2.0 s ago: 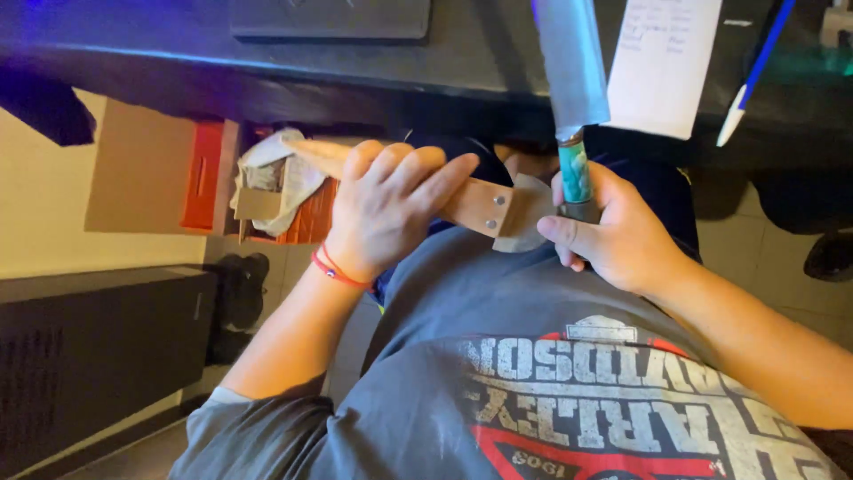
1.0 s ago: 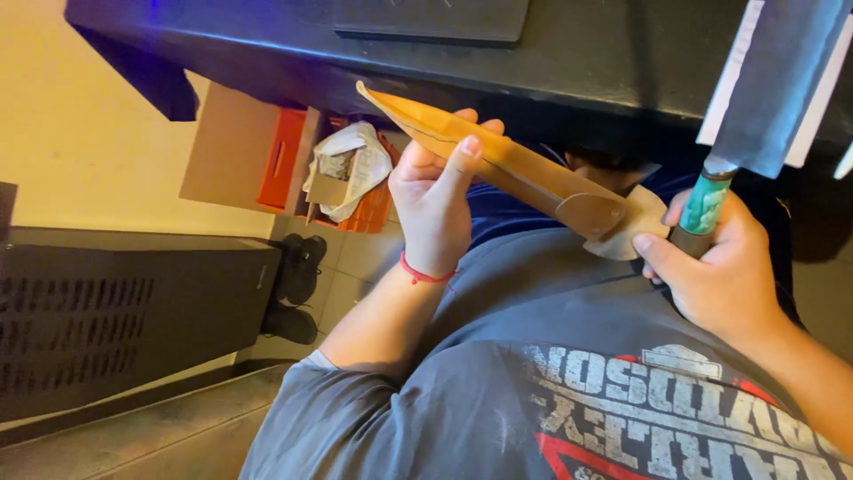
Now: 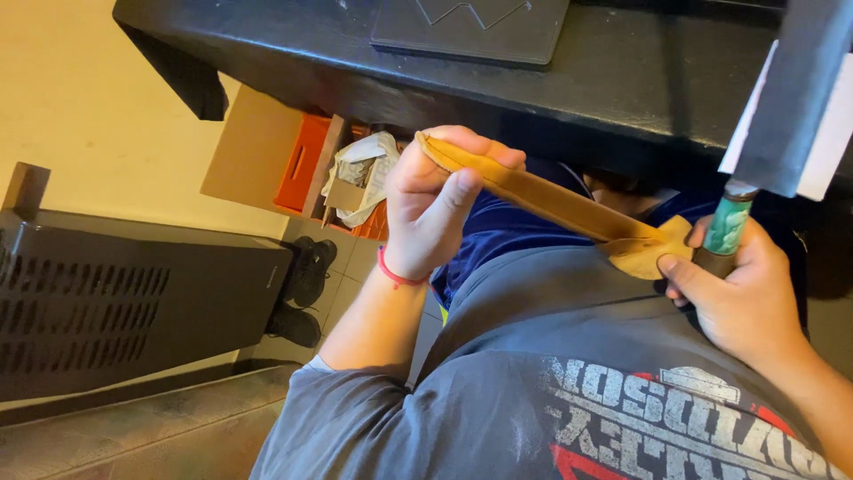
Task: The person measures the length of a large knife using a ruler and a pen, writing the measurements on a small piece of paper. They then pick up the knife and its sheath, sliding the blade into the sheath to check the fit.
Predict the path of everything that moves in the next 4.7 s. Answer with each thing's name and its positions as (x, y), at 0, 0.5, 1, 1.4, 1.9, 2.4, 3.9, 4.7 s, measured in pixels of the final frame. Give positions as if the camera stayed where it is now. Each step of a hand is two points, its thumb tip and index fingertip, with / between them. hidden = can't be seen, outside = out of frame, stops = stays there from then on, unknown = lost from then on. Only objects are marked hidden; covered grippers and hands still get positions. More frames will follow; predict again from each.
large knife with green handle: (780, 133) (808, 155) (774, 146) (694, 138) (622, 254) (620, 240) (622, 220) (620, 223)
tan leather knife sheath: (549, 200) (543, 196) (526, 173) (447, 141) (389, 116) (417, 120) (486, 164) (478, 168)
left hand: (471, 174)/(481, 146) (448, 158)/(461, 129) (528, 181)/(540, 138) (434, 127)/(450, 121) (341, 106)/(392, 97) (396, 117)/(451, 113) (492, 179)/(555, 172) (498, 190)/(557, 181)
right hand: (665, 261)/(694, 247) (672, 263)/(700, 252) (653, 264)/(685, 248) (698, 252)/(719, 221) (737, 313)/(738, 281) (718, 291)/(728, 259) (660, 235)/(664, 207) (657, 236)/(654, 211)

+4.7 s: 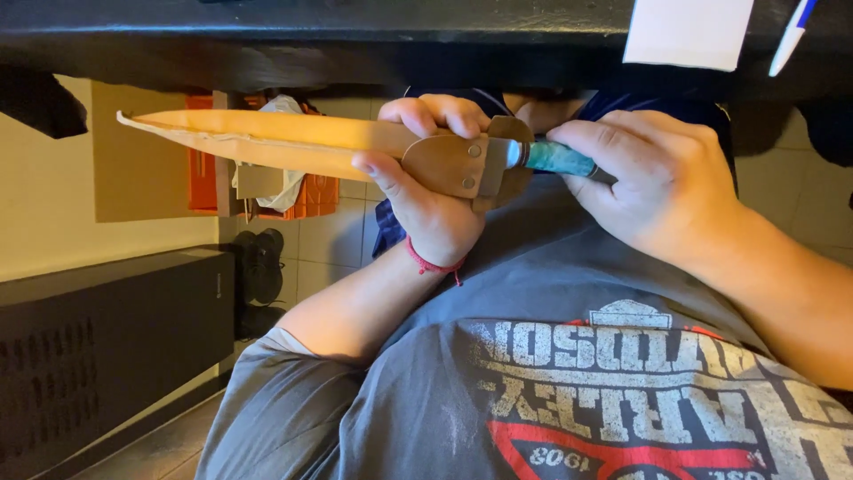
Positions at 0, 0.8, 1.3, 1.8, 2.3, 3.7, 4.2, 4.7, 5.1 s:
large knife with green handle: (530, 155) (529, 157) (558, 186) (573, 191) (562, 184) (558, 198) stops
tan leather knife sheath: (327, 147) (317, 121) (328, 124) (347, 121) (341, 121) (368, 139) (374, 140) stops
left hand: (362, 166)/(430, 137) (370, 141)/(431, 114) (188, 85)/(252, 57) (234, 68)/(265, 56) (205, 77)/(286, 57) (145, 87)/(227, 76) (154, 67)/(242, 67) (168, 78)/(248, 76) (169, 79)/(249, 75)
right hand: (572, 159)/(560, 133) (556, 181)/(547, 143) (559, 224)/(538, 217) (563, 221)/(528, 216) (559, 221)/(539, 215) (549, 215)/(528, 227) (548, 223)/(523, 207) (546, 223)/(518, 201) (545, 223)/(517, 199)

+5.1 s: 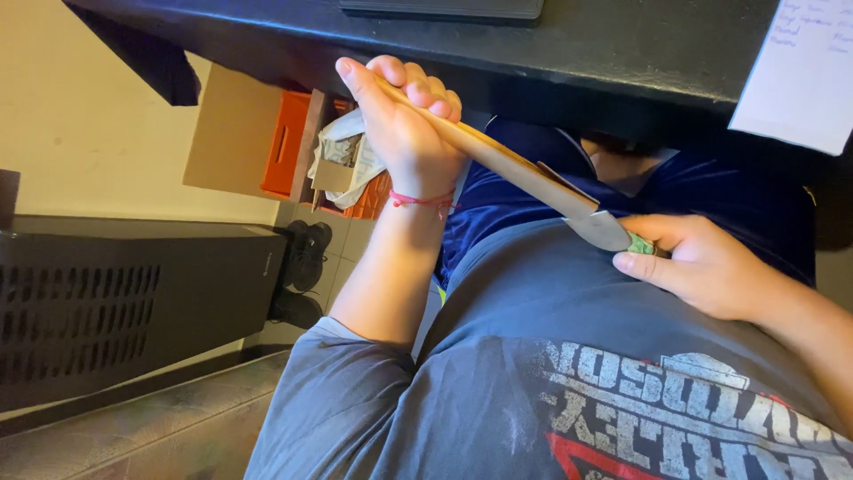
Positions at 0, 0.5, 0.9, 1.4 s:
large knife with green handle: (638, 244) (639, 242) (624, 233) (564, 213)
tan leather knife sheath: (486, 155) (484, 148) (485, 142) (430, 131)
left hand: (337, 70)/(399, 78) (331, 70)/(404, 78) (337, 67)/(412, 79) (328, 75)/(378, 71)
right hand: (619, 261)/(592, 234) (622, 259)/(593, 231) (619, 258)/(601, 229) (605, 256)/(548, 225)

